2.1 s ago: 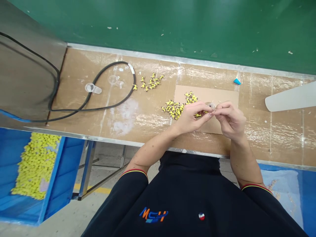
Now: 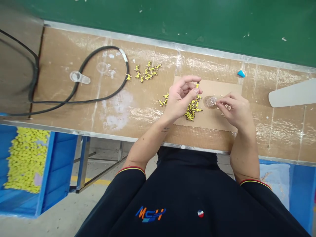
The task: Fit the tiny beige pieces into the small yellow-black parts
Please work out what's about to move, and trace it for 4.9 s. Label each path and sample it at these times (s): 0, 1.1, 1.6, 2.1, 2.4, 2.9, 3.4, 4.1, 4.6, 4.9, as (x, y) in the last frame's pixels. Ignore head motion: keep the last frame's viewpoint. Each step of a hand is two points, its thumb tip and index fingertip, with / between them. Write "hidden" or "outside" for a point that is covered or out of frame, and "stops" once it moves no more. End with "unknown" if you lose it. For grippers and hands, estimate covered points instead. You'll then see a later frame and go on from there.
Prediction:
small yellow-black part: (197, 85) (198, 90) (212, 107) (214, 107) (213, 107) (212, 110) (211, 110) (212, 109) (203, 96) (181, 92)
left hand: (200, 90)/(201, 81) (202, 93)/(202, 88) (215, 107)/(214, 103) (215, 109)/(216, 105) (214, 109)/(217, 105) (210, 111)/(222, 97) (211, 112)/(219, 93) (213, 112)/(215, 110) (200, 97)/(200, 97) (158, 76)/(157, 69)
right hand: (217, 103)/(215, 104) (220, 102)/(218, 102) (215, 108)/(215, 109) (215, 108)/(215, 109) (214, 107)/(215, 109) (212, 110)/(213, 111) (209, 110)/(212, 112) (212, 115)/(216, 115) (214, 109)/(218, 102) (226, 103)/(229, 101)

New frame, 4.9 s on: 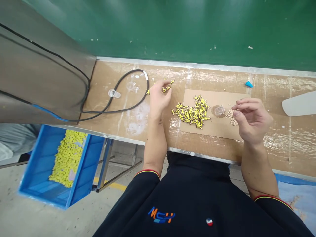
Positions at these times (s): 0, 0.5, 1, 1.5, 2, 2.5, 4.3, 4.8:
small yellow-black part: (190, 102) (167, 99) stops
small yellow-black part: hidden hidden hidden (192, 104) (210, 109) hidden (199, 99) (197, 96)
tiny beige piece: hidden hidden hidden (238, 108) (234, 115) (223, 123) hidden hidden
left hand: (171, 90)/(171, 84) (196, 111)/(199, 109) (193, 110)/(195, 110) (189, 107)/(193, 106) (212, 105)/(214, 108) (226, 124)/(224, 125) (199, 96)/(196, 100) (194, 105)/(201, 93)
right hand: (233, 111)/(235, 109) (238, 117)/(238, 115) (245, 115)/(243, 117) (237, 111)/(235, 108) (231, 118)/(235, 116) (220, 128)/(224, 125) unknown

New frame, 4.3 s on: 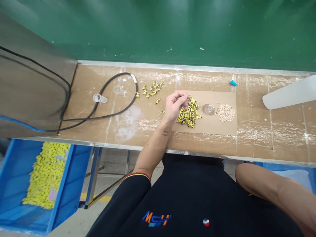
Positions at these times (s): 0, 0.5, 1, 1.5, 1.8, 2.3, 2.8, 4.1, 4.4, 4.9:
small yellow-black part: (188, 99) (186, 96) (180, 90) (182, 91) (185, 92) (186, 93) (186, 92) (205, 109) (208, 114) (210, 114)
tiny beige piece: hidden hidden hidden (215, 108) (215, 109) (213, 109) (213, 110) (215, 115) (212, 115) hidden
left hand: (187, 95)/(186, 100) (184, 104)/(190, 93) (180, 87)/(182, 92) (184, 88)/(187, 92) (186, 90)/(187, 90) (189, 92)/(186, 89) (190, 93)/(186, 89) (210, 113)/(205, 110) (210, 118)/(209, 113) (211, 117)/(211, 115)

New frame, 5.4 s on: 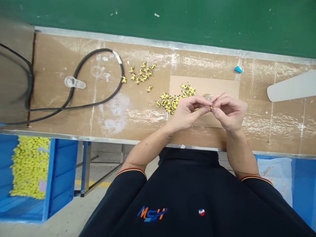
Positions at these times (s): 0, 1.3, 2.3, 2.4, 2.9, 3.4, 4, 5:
small yellow-black part: (211, 107) (194, 88) (195, 88) (195, 88) (194, 89) (194, 89) (198, 93) (210, 105)
left hand: (213, 110)/(212, 108) (197, 89)/(193, 86) (198, 89)/(194, 86) (198, 90)/(194, 86) (199, 90)/(195, 87) (199, 91)/(195, 88) (203, 95)/(200, 90) (214, 109)/(210, 107)
right hand: (210, 108)/(212, 111) (218, 99)/(215, 101) (216, 99)/(214, 101) (216, 99)/(214, 100) (216, 100)/(214, 102) (215, 100)/(213, 101) (219, 98)/(219, 100) (210, 105)/(212, 108)

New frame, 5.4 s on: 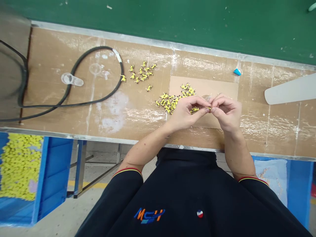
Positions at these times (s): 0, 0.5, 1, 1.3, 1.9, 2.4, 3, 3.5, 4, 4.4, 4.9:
small yellow-black part: hidden hidden hidden hidden hidden hidden hidden (192, 92) (198, 102) hidden hidden
tiny beige piece: hidden hidden hidden hidden hidden hidden hidden hidden (228, 98) (215, 106) (213, 108)
left hand: (212, 111)/(211, 110) (213, 110)/(212, 110) (210, 114)/(208, 110) (208, 113)/(210, 104) (157, 74)/(158, 72) (170, 97)/(171, 91) (184, 99)/(186, 101) (191, 93)/(193, 93) (204, 107)/(204, 104) (204, 102)/(199, 109) (211, 109)/(203, 110)
right hand: (209, 108)/(212, 112) (209, 108)/(212, 111) (211, 112)/(213, 111) (211, 111)/(214, 111) (223, 98)/(225, 96) (231, 99)/(231, 98) (220, 104)/(218, 107) (229, 100)/(227, 101) (230, 98)/(228, 99) (218, 108)/(219, 107) (214, 109)/(212, 109)

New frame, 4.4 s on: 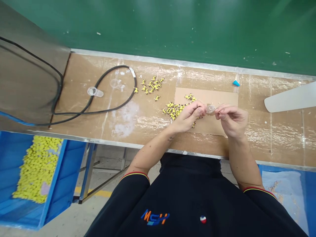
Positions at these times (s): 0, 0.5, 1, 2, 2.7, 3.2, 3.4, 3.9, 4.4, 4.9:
small yellow-black part: hidden hidden hidden (195, 105) (194, 98) (194, 97) (192, 97) (209, 113) stops
left hand: (205, 110)/(202, 116) (212, 116)/(205, 117) (213, 120)/(213, 119) (201, 111)/(198, 106) (196, 99)/(196, 98) (198, 99)/(194, 93) (196, 98)/(194, 93) (212, 115)/(210, 112) stops
right hand: (219, 115)/(219, 114) (214, 116)/(213, 116) (213, 120)/(220, 110) (214, 113)/(213, 115) (215, 110)/(214, 112) (215, 111)/(213, 112) (215, 111)/(213, 112) (215, 114)/(215, 116) (212, 115)/(213, 117) (211, 114)/(212, 117)

